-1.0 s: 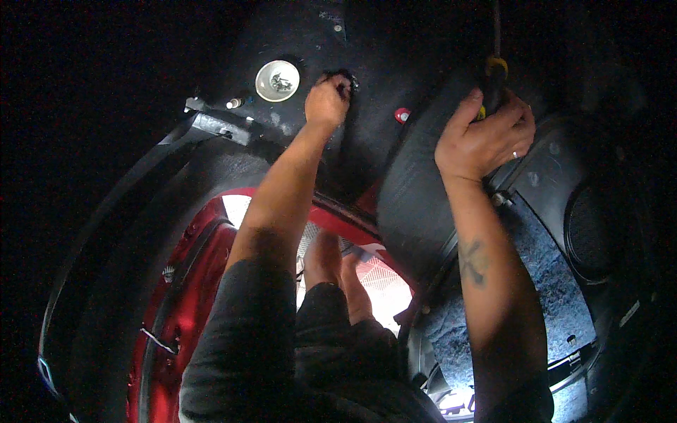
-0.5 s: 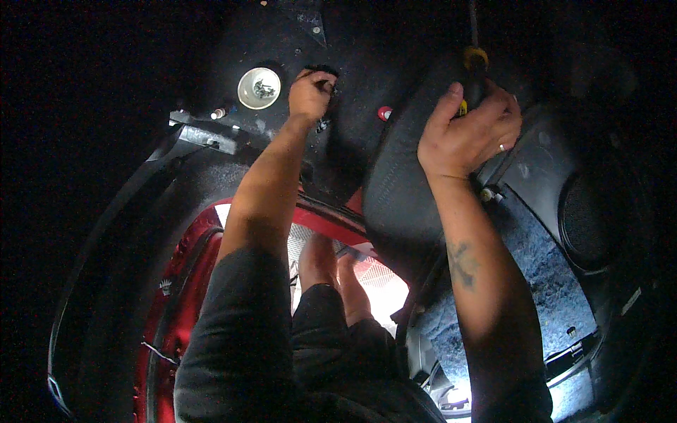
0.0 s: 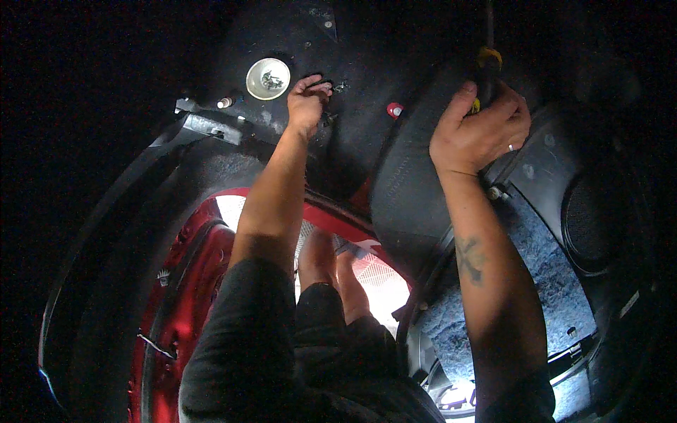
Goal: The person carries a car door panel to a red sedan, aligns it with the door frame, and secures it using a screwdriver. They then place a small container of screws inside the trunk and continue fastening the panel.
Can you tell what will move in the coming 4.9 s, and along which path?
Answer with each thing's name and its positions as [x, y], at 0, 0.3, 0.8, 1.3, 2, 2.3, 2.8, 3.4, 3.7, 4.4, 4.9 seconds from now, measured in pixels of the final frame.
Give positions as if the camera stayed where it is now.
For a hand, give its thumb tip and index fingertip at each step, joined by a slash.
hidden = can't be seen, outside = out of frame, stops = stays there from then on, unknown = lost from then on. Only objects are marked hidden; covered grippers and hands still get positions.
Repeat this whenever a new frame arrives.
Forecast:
small silver screw: [317, 92] [314, 99] [283, 130] [293, 122] [297, 117] [283, 127] [293, 123] [293, 118] [292, 120] hidden hidden
left hand: [319, 95]/[319, 78] [316, 101]/[314, 88] [293, 127]/[290, 121] [305, 117]/[300, 115] [304, 114]/[302, 109] [287, 124]/[285, 118] [295, 125]/[288, 119] [294, 116]/[285, 119] [297, 113]/[294, 113] [343, 90]/[340, 84] [310, 103]/[310, 97]

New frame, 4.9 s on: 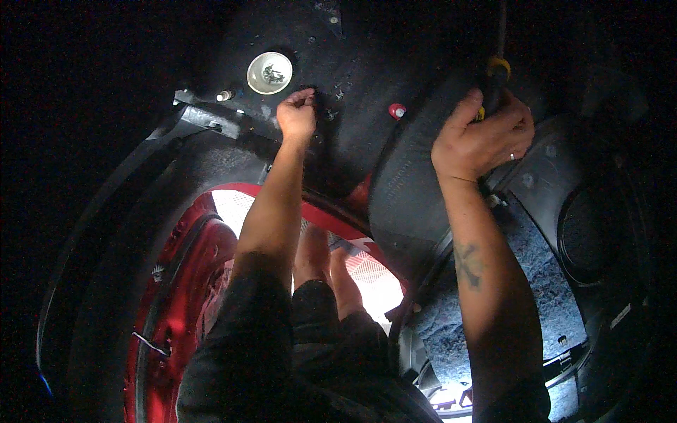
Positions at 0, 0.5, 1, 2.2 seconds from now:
black and yellow screwdriver: [497, 71] [501, 72] [498, 71] [332, 347]
small silver screw: hidden [311, 112] [327, 116] hidden
left hand: [314, 98]/[315, 93] [304, 113]/[300, 95] [321, 116]/[317, 87] [265, 305]/[271, 297]
right hand: [472, 90]/[508, 93] [474, 92]/[509, 95] [474, 90]/[509, 94] [340, 361]/[344, 348]

